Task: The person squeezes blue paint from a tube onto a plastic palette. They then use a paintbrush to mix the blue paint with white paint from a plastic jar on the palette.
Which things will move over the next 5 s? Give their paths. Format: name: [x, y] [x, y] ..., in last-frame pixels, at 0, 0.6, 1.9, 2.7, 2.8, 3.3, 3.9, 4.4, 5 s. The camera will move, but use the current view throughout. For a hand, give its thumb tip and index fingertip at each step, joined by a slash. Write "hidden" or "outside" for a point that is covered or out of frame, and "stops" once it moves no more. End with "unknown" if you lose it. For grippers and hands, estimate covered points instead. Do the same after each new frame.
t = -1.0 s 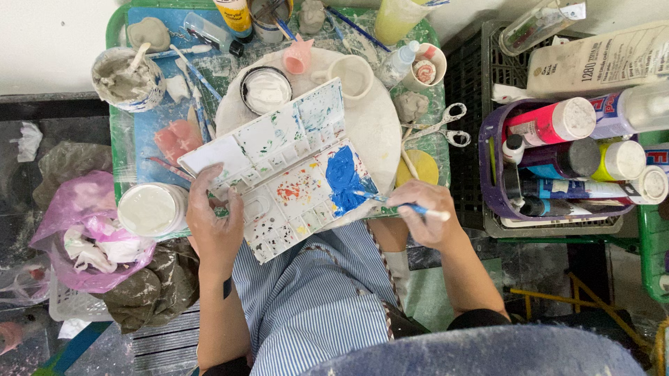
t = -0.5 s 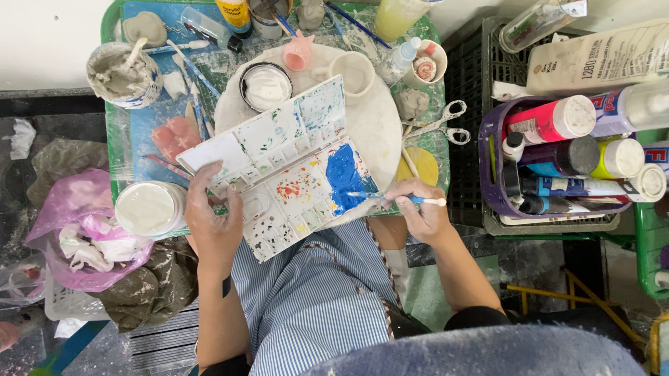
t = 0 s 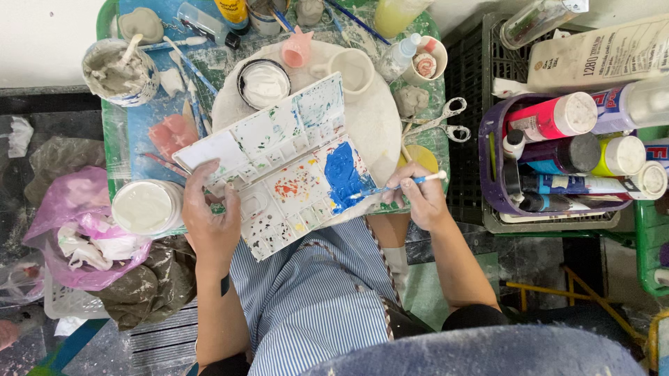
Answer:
blue paintbrush with white end: [398, 185] [399, 186] [403, 184] [402, 170] [393, 178] [397, 163] [396, 204] [395, 177] [399, 188]
right hand: [404, 179]/[394, 184] [400, 185]/[391, 188] [395, 178]/[393, 176] [392, 170]/[387, 170] [394, 170]/[391, 170] [392, 159]/[388, 160] [387, 204]/[386, 201] [396, 177]/[386, 180] [395, 186]/[386, 185]

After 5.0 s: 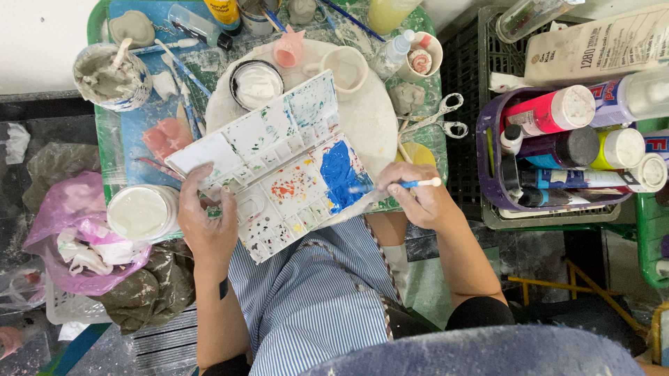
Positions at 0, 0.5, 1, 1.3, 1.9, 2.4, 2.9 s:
blue paintbrush with white end: [395, 186] [393, 186] [390, 194] [370, 208] [386, 177] [385, 183] [389, 186]
right hand: [391, 184]/[382, 183] [387, 189]/[383, 185] [379, 197]/[379, 192] [357, 214]/[367, 204] [387, 163]/[383, 178] [384, 180]/[387, 174] [383, 184]/[382, 181]

